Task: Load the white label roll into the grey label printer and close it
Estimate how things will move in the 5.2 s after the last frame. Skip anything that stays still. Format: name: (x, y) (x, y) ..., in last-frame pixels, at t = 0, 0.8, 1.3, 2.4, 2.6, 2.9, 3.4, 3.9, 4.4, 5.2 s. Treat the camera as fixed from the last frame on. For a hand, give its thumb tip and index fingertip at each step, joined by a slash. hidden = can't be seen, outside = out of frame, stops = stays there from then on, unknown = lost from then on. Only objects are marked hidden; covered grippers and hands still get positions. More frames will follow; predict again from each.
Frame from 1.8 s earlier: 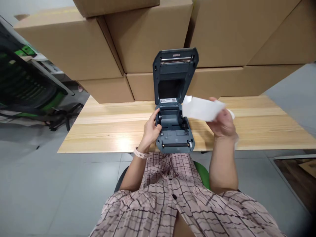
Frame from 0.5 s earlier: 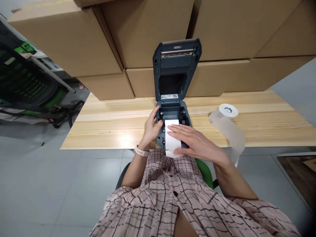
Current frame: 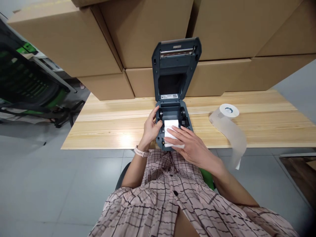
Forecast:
grey label printer with hinged lid: (173, 104) (173, 104) (173, 104) (172, 102) (174, 105) (175, 122) (175, 123) (174, 122) (175, 122) (174, 104)
left hand: (162, 121)/(160, 106) (165, 120)/(161, 105) (166, 119)/(161, 103) (175, 144)/(153, 123) (174, 147)/(151, 123) (159, 136)/(146, 116) (161, 137)/(155, 125) (185, 152)/(185, 167) (167, 157)/(165, 168) (165, 120)/(159, 108)
right hand: (172, 146)/(164, 140) (178, 147)/(167, 142) (179, 148)/(168, 143) (209, 26)/(190, 36) (213, 48)/(185, 57) (191, 132)/(181, 123) (191, 135)/(180, 130) (192, 135)/(180, 130) (180, 135)/(175, 134) (214, 54)/(212, 34)

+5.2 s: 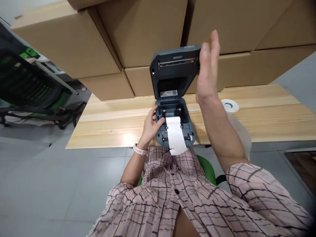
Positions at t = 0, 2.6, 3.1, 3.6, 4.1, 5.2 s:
large white label roll: (229, 107) (191, 100) (170, 115) stops
right hand: (209, 49)/(207, 31) (189, 113)/(187, 99) (170, 123)/(168, 113) (189, 157)/(171, 131) (186, 143)/(168, 133) (188, 146)/(170, 141)

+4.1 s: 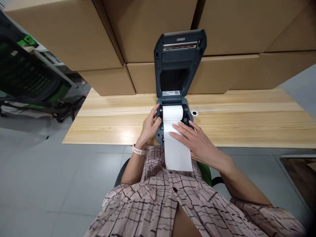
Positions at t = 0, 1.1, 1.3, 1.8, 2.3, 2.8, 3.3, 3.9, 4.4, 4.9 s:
grey label printer with hinged lid: (174, 99) (174, 99) (174, 99) (175, 100) (175, 118) stops
left hand: (159, 117)/(160, 104) (168, 127)/(157, 110) (169, 133)/(157, 114) (171, 143)/(153, 122) (157, 140)/(145, 120) (168, 131)/(152, 114) (175, 158)/(174, 163) (153, 141)/(154, 151) (160, 141)/(155, 125) (155, 141)/(155, 126)
right hand: (185, 144)/(168, 133) (188, 147)/(170, 141) (187, 159)/(174, 145) (215, 22)/(189, 40) (192, 126)/(184, 120) (190, 134)/(182, 133) (191, 133)/(182, 132) (179, 133)/(175, 132) (190, 140)/(197, 121) (196, 142)/(197, 125)

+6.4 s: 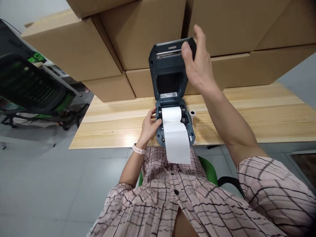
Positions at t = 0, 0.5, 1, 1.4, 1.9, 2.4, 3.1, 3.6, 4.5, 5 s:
small white label roll: (193, 114) (193, 114) (193, 114) (193, 114) (193, 114) (206, 112) (172, 122) stops
large white label roll: (171, 115) (171, 115) (203, 109) (218, 108) stops
left hand: (162, 120)/(159, 108) (160, 120)/(153, 103) (160, 121)/(153, 102) (161, 120)/(155, 103) (160, 121)/(157, 104) stops
right hand: (185, 44)/(189, 25) (166, 121)/(162, 110) (203, 124)/(184, 92) (212, 114)/(214, 97) (198, 120)/(195, 107) (213, 110)/(196, 101) (171, 121)/(167, 122) (181, 155)/(168, 129) (182, 145)/(167, 138) (184, 145)/(167, 140)

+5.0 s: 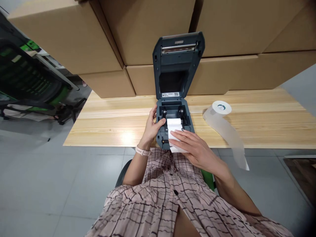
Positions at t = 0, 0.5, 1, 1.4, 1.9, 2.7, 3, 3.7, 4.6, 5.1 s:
grey label printer with hinged lid: (174, 102) (174, 102) (174, 101) (177, 118) (176, 122) (176, 122) (176, 122) (180, 118) (175, 101) (175, 101)
small white label roll: (174, 122) (173, 123) (173, 123) hidden hidden hidden hidden hidden (172, 114) (171, 115)
left hand: (166, 119)/(159, 104) (170, 128)/(157, 111) (174, 142)/(155, 120) (153, 135)/(143, 116) (168, 134)/(157, 116) (185, 153)/(185, 164) (170, 153)/(170, 167) (150, 134)/(153, 121) unknown
right hand: (185, 147)/(167, 141) (181, 165)/(168, 150) (214, 25)/(193, 36) (211, 96)/(183, 101) (188, 127)/(182, 127) (186, 133)/(177, 130) (181, 134)/(174, 131) (205, 136)/(202, 109) (179, 103)/(173, 98) (190, 89)/(187, 84)

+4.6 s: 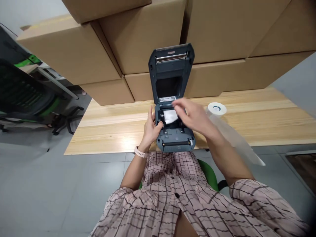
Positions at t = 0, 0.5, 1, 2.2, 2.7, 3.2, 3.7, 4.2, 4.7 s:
small white label roll: (170, 117) (169, 118) (169, 117) (192, 112) (194, 111) stops
large white label roll: (216, 111) (216, 111) (216, 111) hidden (216, 110) (193, 114) (170, 118) stops
right hand: (176, 106)/(171, 101) (185, 93)/(182, 89) (170, 118)/(166, 117) (195, 114)/(188, 114) (220, 117)/(213, 105) unknown

